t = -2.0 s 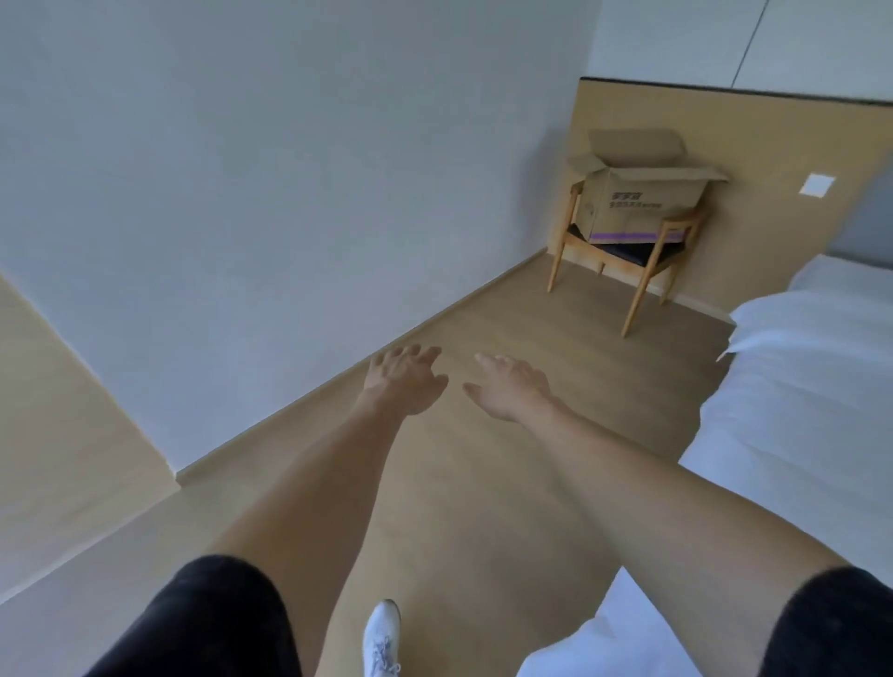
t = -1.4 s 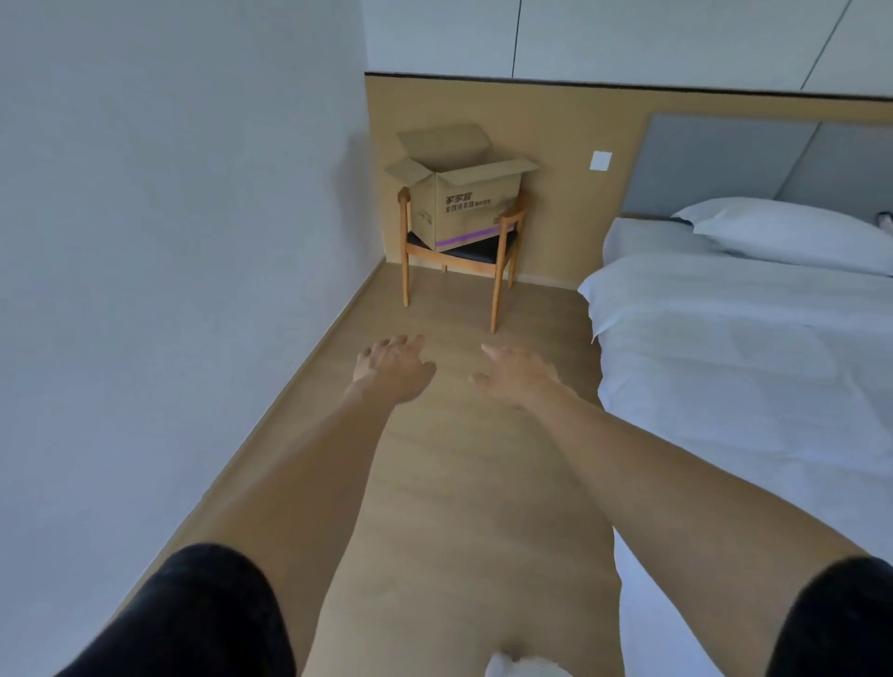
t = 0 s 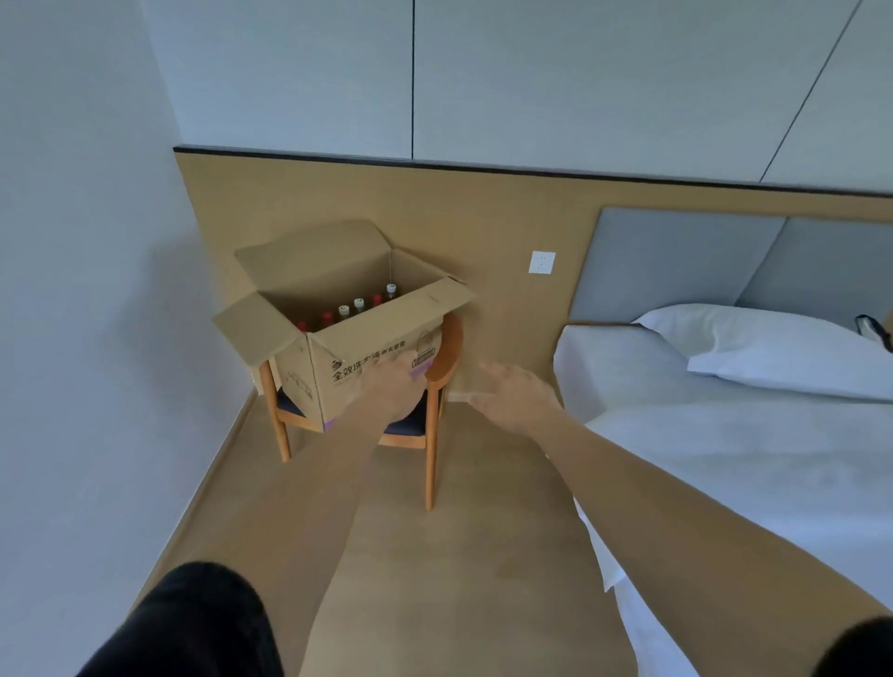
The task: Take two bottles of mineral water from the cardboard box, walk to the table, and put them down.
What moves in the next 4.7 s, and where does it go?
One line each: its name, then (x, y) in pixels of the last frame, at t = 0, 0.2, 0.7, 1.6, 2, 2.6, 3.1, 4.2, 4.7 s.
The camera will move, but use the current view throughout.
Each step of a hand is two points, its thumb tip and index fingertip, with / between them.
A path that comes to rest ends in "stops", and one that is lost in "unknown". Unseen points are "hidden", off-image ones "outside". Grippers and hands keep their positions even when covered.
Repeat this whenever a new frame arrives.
clear water bottle with white cap and red-white label: hidden hidden hidden (346, 348) (346, 348) (345, 343) (347, 350) (362, 345) (354, 295)
clear water bottle with white cap and red-white label: hidden hidden hidden (404, 312) (404, 312) (402, 315) (400, 325) (377, 323) (373, 280)
left hand: (418, 376)/(413, 356) (405, 350)/(402, 334) (369, 294)/(361, 284) (350, 283)/(341, 281) (345, 302)/(334, 300) (351, 333)/(340, 326) (345, 335)/(345, 335) (365, 340)/(356, 335) (354, 280)/(351, 285)
right hand: (470, 392)/(482, 366) (446, 350)/(460, 329) (402, 291)/(408, 277) (382, 272)/(383, 266) (375, 286)/(375, 282) (400, 319)/(388, 319) (397, 326)/(392, 333) (383, 331)/(372, 328) (368, 279)/(366, 283)

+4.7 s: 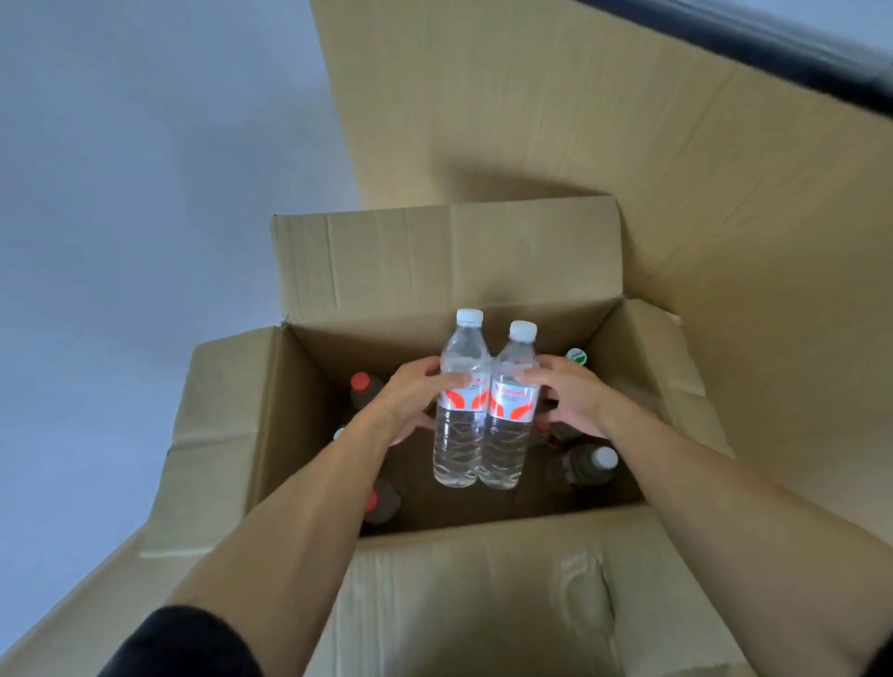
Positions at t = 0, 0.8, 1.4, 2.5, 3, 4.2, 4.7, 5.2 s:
clear water bottle with white cap and red-white label: (462, 401) (506, 391) (707, 557) hidden hidden hidden hidden hidden
clear water bottle with white cap and red-white label: (511, 406) (574, 427) (809, 645) hidden hidden hidden hidden hidden
left hand: (472, 382)/(470, 371) (545, 399)/(521, 359) (743, 576)/(752, 530) unknown
right hand: (511, 380)/(508, 372) (601, 335)/(546, 359) (752, 553)/(725, 505) unknown

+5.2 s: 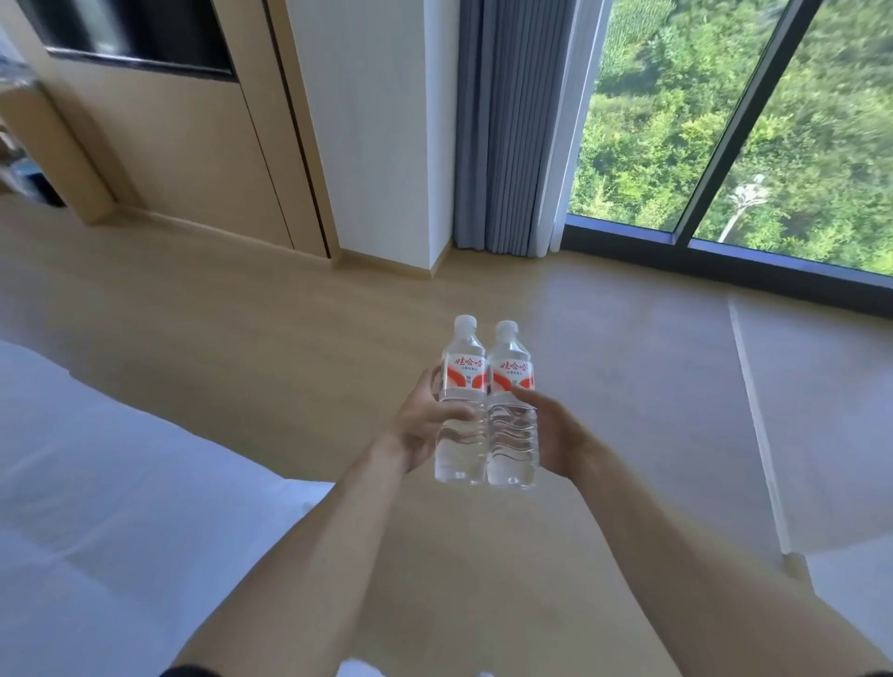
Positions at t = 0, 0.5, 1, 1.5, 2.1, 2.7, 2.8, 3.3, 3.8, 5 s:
clear water bottle with white cap and red-white label: (462, 402) (424, 295) (347, 216) (272, 180) (181, 165) (80, 142) (72, 140) (36, 118) (9, 115) outside
clear water bottle with white cap and red-white label: (511, 406) (459, 290) (377, 213) (297, 178) (204, 160) (106, 142) (98, 140) (61, 120) (33, 114) outside
left hand: (480, 421)/(464, 370) (436, 303)/(422, 286) (355, 219)/(344, 212) (289, 179)/(260, 176) (197, 161)/(169, 163) (92, 136)/(66, 141) (84, 135)/(59, 139) (47, 112)/(22, 117) (18, 110)/outside outside
right hand: (505, 391)/(479, 396) (449, 282)/(444, 292) (371, 205)/(371, 216) (292, 171)/(289, 184) (197, 152)/(192, 166) (97, 134)/(97, 146) (89, 133)/(88, 145) (50, 112)/(49, 125) (21, 106)/(23, 118) outside

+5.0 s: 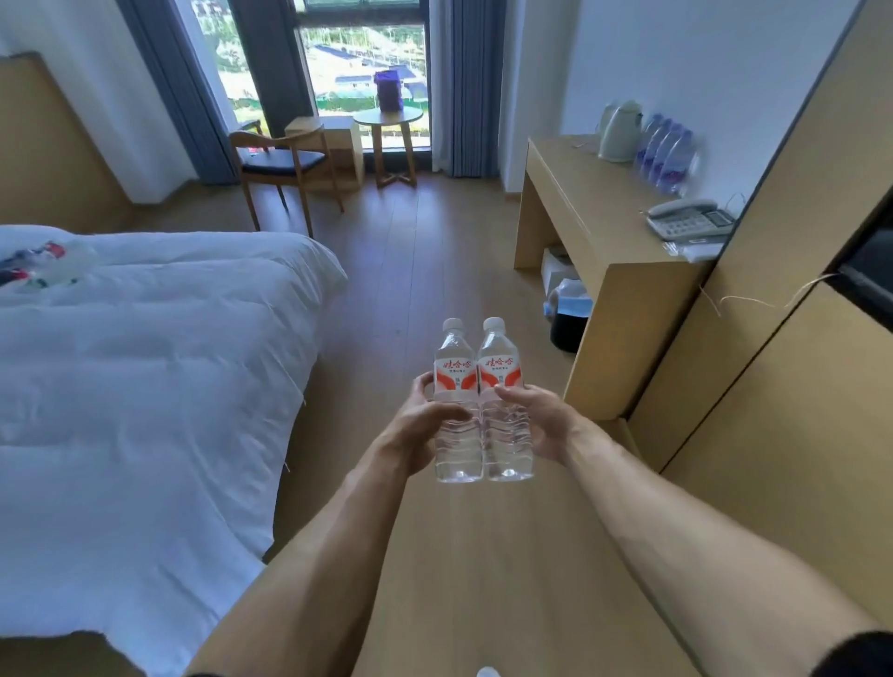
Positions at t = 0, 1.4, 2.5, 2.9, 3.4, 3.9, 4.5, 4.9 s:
clear water bottle with white cap and red-white label: (456, 402) (461, 195) (580, 151) (615, 158) (638, 166) (659, 168) (656, 153) (661, 158)
clear water bottle with white cap and red-white label: (504, 401) (488, 206) (596, 160) (627, 169) (653, 175) (675, 182) stops
left hand: (478, 419)/(448, 375) (466, 183)/(462, 182) (577, 142)/(585, 141) (605, 150)/(623, 150) (623, 163)/(646, 153) (646, 167)/(666, 153) (662, 138)/(681, 130) (673, 142)/(689, 135)
right hand: (494, 391)/(485, 392) (480, 186)/(477, 195) (585, 142)/(590, 150) (612, 151)/(632, 157) (635, 168)/(659, 158) (656, 173)/(679, 168) (664, 160)/(689, 151) (665, 161)/(688, 154)

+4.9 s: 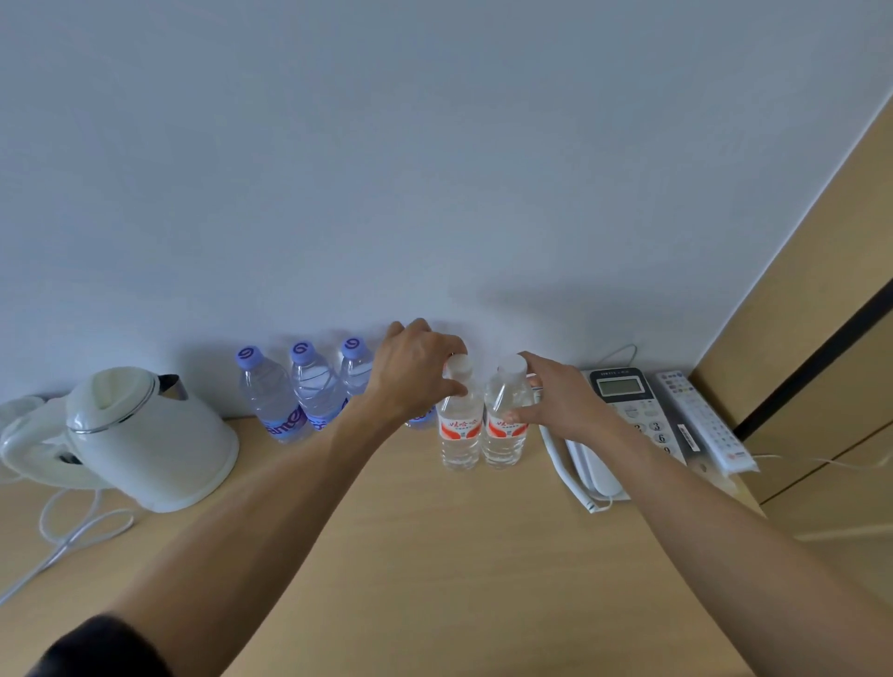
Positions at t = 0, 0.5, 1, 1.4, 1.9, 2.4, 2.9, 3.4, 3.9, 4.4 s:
clear water bottle with white cap and red-white label: (459, 415) (457, 376) (458, 371) (458, 372) (457, 372) (458, 369) (458, 380) (458, 380) (458, 380) hidden
clear water bottle with white cap and red-white label: (507, 412) (506, 413) (506, 409) (500, 382) (499, 362) (498, 362) (498, 368) (498, 368) (498, 368) hidden
left hand: (467, 382)/(460, 348) (463, 337)/(458, 306) (459, 330)/(457, 297) (459, 334)/(447, 298) (459, 335)/(445, 301) (459, 332)/(441, 300) (431, 304)/(413, 294) (500, 327)/(489, 306) outside/(873, 550) unknown
right hand: (504, 419)/(505, 371) (503, 418)/(508, 375) (504, 411)/(510, 365) (498, 380)/(509, 340) (496, 360)/(508, 326) (496, 345)/(515, 331) (524, 346)/(525, 318) (583, 376)/(589, 335) outside unknown

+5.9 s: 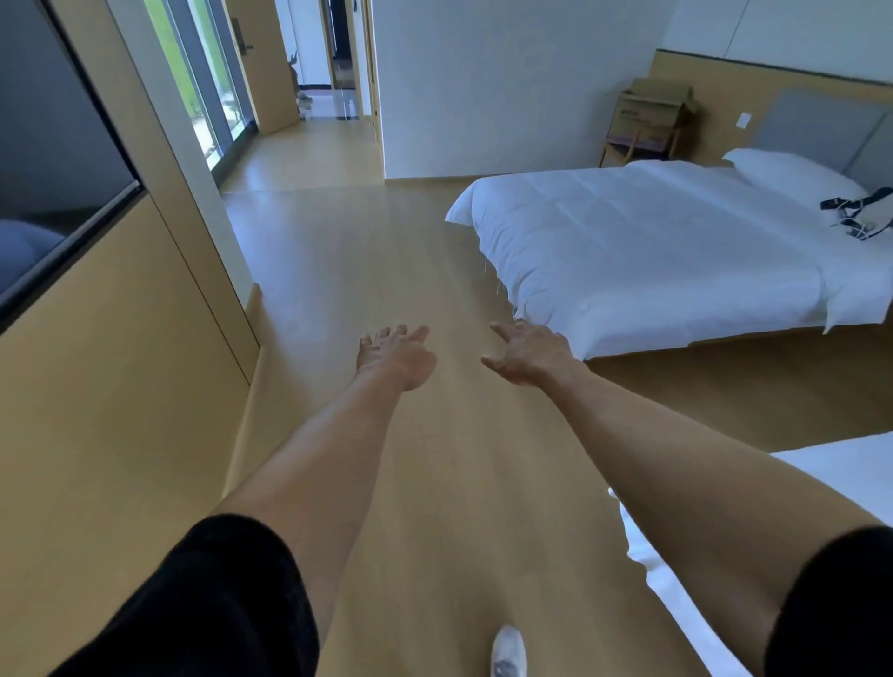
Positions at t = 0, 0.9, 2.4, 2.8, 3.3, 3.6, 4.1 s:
left hand: (426, 350)/(423, 324) (421, 211)/(416, 203) (391, 127)/(390, 125) (392, 123)/(392, 121) (389, 105)/(392, 103) (396, 104)/(399, 103) (410, 93)/(410, 93)
right hand: (482, 354)/(495, 324) (447, 214)/(453, 204) (409, 132)/(413, 128) (410, 124)/(415, 121) (406, 107)/(412, 106) (409, 108)/(417, 107) (418, 98)/(424, 97)

